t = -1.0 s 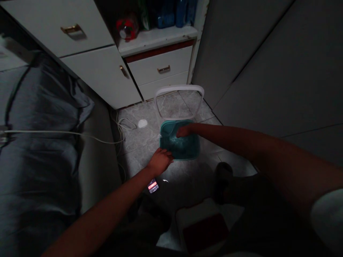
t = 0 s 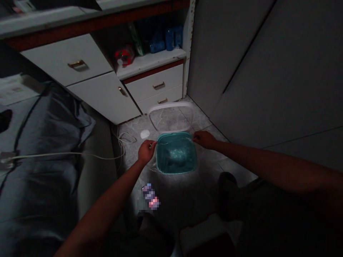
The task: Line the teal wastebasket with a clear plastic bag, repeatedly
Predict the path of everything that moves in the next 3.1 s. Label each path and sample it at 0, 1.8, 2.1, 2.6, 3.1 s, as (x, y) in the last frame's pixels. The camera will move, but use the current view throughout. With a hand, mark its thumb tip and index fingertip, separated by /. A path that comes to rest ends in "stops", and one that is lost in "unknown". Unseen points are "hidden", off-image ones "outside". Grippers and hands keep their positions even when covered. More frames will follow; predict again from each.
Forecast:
right hand: (193, 140)/(194, 139) (195, 141)/(195, 137) (194, 141)/(196, 133) (193, 153)/(195, 151) (194, 153)/(194, 153)

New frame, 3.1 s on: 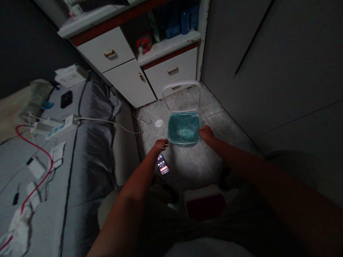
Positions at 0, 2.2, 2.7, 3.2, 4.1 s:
white wastebasket rim ring: (182, 96) (182, 96) (182, 96) (183, 113) (184, 128)
right hand: (200, 131)/(200, 131) (197, 115)/(198, 116) (202, 106)/(201, 108) (200, 108)/(199, 109) (200, 132)/(198, 124)

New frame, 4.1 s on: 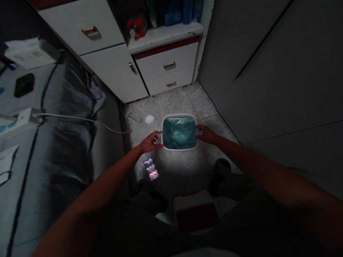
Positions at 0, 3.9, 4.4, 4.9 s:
right hand: (196, 137)/(194, 128) (175, 135)/(175, 132) (174, 143)/(174, 138) unknown

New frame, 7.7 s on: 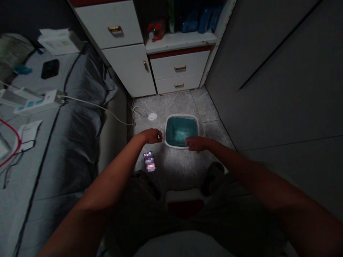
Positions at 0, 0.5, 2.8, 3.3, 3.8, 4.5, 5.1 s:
clear plastic bag: (181, 132) (181, 132) (181, 133) (182, 133) (180, 132) (180, 134) (175, 137)
white wastebasket rim ring: (182, 131) (182, 131) (182, 102) (182, 102) (182, 102) (181, 131) (181, 122)
left hand: (161, 141)/(161, 140) (158, 137)/(159, 135) (156, 130)/(155, 127) (151, 128)/(153, 121) unknown
right hand: (190, 149)/(186, 146) (193, 149)/(188, 147) (206, 135)/(207, 132) (216, 133)/(218, 136) (216, 117)/(214, 117) (186, 143)/(186, 142) (185, 131)/(187, 132)

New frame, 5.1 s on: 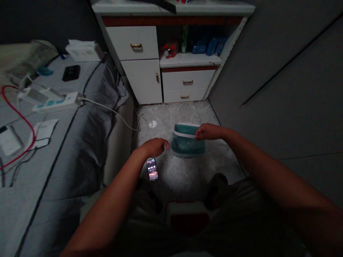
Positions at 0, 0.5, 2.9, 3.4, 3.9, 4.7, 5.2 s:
clear plastic bag: (185, 144) (187, 141) (211, 203) (185, 170) (188, 168) (186, 166) (189, 171)
white wastebasket rim ring: (188, 131) (193, 109) (194, 110) (194, 110) (194, 110) (192, 134) (193, 141)
left hand: (160, 150)/(169, 150) (161, 149)/(169, 150) (118, 175)/(114, 158) (162, 144)/(160, 142) (163, 141)/(162, 136) (165, 142)/(167, 137) (165, 143)/(165, 141)
right hand: (195, 138)/(196, 140) (203, 96)/(204, 96) (278, 201)/(265, 215) unknown

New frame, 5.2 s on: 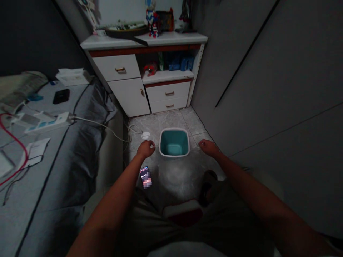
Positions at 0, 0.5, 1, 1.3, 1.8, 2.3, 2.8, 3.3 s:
white wastebasket rim ring: (174, 142) (174, 142) (174, 142) (174, 142) (174, 142) (174, 142) (173, 123) (174, 115)
left hand: (154, 148)/(154, 146) (133, 105)/(140, 128) (156, 82)/(160, 101) (152, 72)/(154, 93) (154, 143)/(157, 143) (151, 150)/(155, 151) (150, 153)/(155, 155) (151, 154)/(154, 156)
right hand: (200, 145)/(200, 146) (221, 97)/(222, 113) (199, 82)/(194, 99) (195, 86)/(195, 100) (184, 154)/(184, 154) (183, 157)/(180, 154) (184, 121)/(183, 121) (185, 109)/(181, 106)

